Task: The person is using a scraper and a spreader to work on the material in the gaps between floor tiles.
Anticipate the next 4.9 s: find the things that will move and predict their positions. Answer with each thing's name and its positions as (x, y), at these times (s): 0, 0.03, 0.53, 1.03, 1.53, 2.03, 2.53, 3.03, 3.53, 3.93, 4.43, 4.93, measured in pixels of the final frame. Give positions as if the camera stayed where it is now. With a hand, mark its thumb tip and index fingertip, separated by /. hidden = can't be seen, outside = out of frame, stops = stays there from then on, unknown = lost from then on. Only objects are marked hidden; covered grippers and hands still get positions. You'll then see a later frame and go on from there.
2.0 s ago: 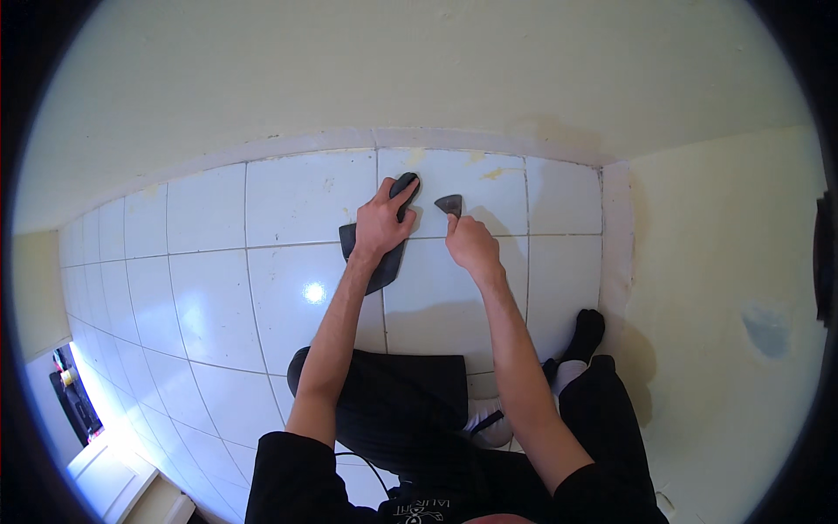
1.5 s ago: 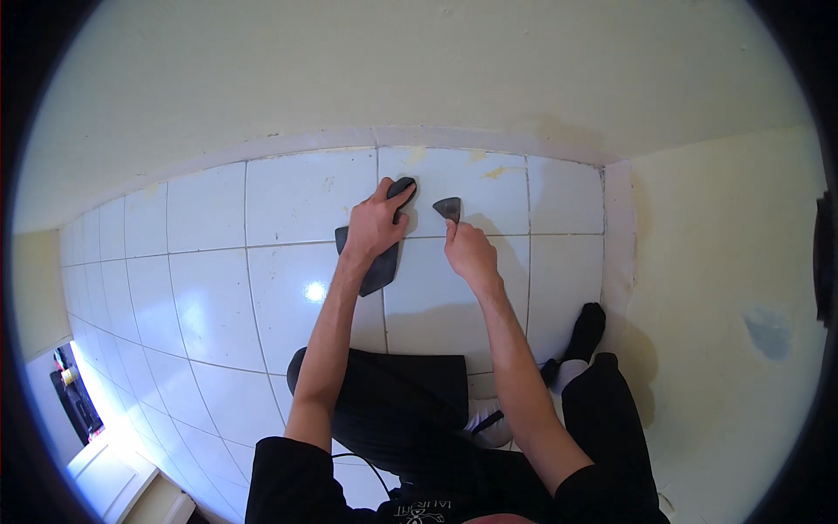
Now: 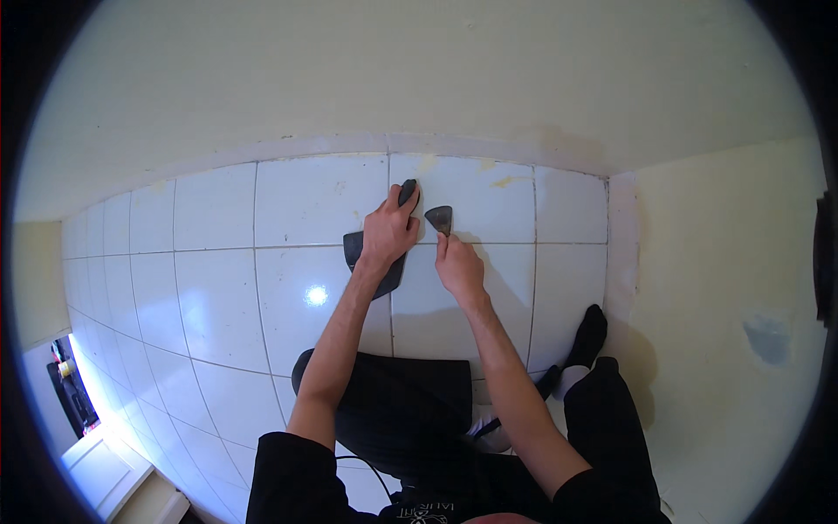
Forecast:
left hand: (414, 220)/(420, 188) (415, 219)/(421, 188) (414, 221)/(419, 190) (413, 219)/(418, 187) (413, 221)/(417, 188) (412, 222)/(417, 188) (411, 221)/(417, 188) (412, 221)/(417, 188) (412, 222)/(417, 189) (407, 229)/(415, 197) (411, 226)/(420, 196) (409, 229)/(411, 211)

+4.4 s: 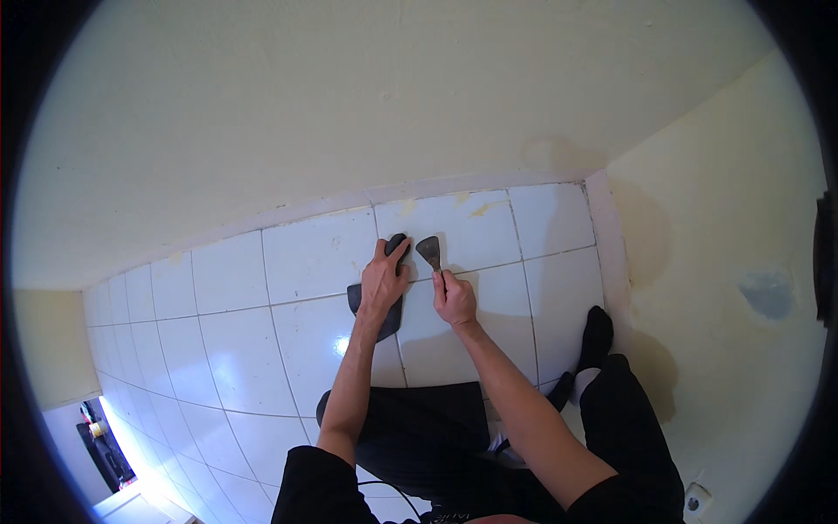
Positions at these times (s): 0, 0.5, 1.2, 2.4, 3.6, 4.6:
small metal scraper: (432, 258) (432, 257) (433, 257) (465, 251) (473, 259) (473, 263)
black wide spreader with handle: (378, 291) (378, 293) (378, 295) (379, 295) (382, 288) (438, 257)
left hand: (403, 268)/(406, 239) (401, 271)/(400, 255) (405, 272)/(399, 257) (403, 271)/(399, 256) (410, 270)/(411, 253) (474, 249)/(489, 231)
right hand: (434, 273)/(440, 284) (433, 274)/(439, 284) (435, 273)/(441, 283) (466, 265)/(457, 283) (464, 276)/(462, 279) (470, 277)/(462, 286)

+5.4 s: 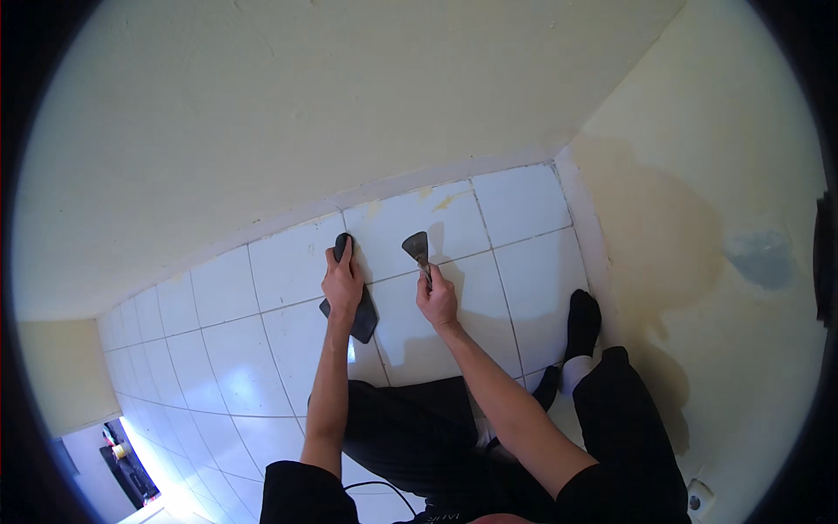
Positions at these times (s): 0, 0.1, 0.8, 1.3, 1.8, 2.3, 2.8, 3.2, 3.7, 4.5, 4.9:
black wide spreader with handle: (346, 291) (348, 289) (351, 285) (348, 282) (345, 282) (360, 285) (340, 282) (340, 281) (359, 287) (353, 280) (371, 289)
left hand: (353, 262)/(349, 239) (355, 260)/(351, 237) (360, 253)/(357, 230) (353, 250)/(347, 228) (356, 250)/(356, 228) (390, 265)/(397, 245) (355, 252)/(356, 230) (357, 253)/(357, 231) (389, 266)/(398, 244) (372, 254)/(373, 231) (403, 272)/(405, 264)

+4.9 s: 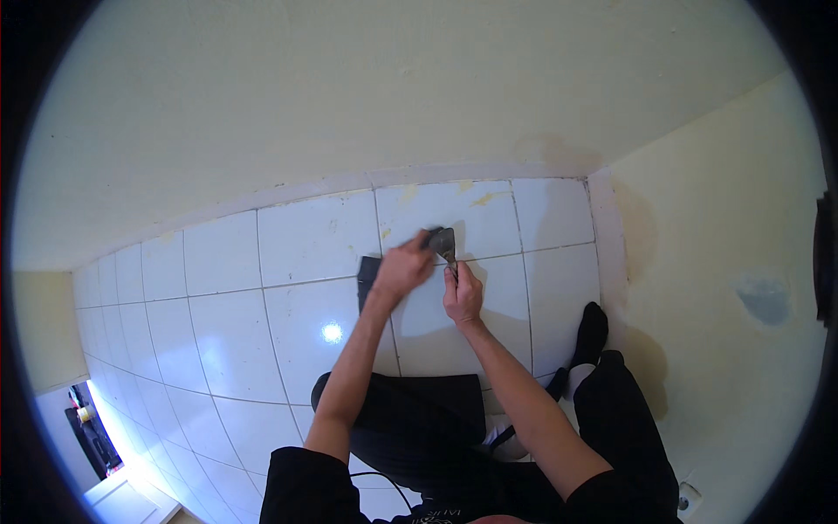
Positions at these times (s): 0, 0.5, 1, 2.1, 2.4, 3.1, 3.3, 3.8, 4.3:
black wide spreader with handle: (392, 275) (363, 262) (365, 262) (374, 265) (382, 265) (377, 265) (371, 265) stops
left hand: (428, 261)/(431, 254) (382, 230)/(383, 206) (382, 231)/(383, 207) (399, 237)/(402, 213) (413, 245)/(420, 222) (407, 243)/(413, 218) (398, 238)/(403, 215) (395, 238)/(397, 214) (400, 239)/(404, 216)

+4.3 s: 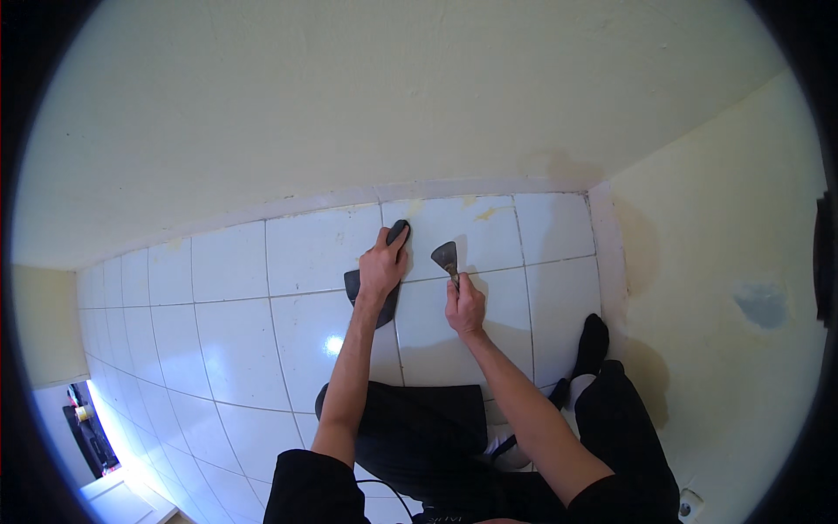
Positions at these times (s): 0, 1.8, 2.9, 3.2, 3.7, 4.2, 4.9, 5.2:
left hand: (405, 252)/(409, 229) (415, 259)/(423, 239) (421, 260)/(430, 240) (391, 246)/(394, 223) (412, 257)/(420, 237) (414, 259)/(424, 237) (395, 249)/(401, 226) (389, 247)/(392, 223)

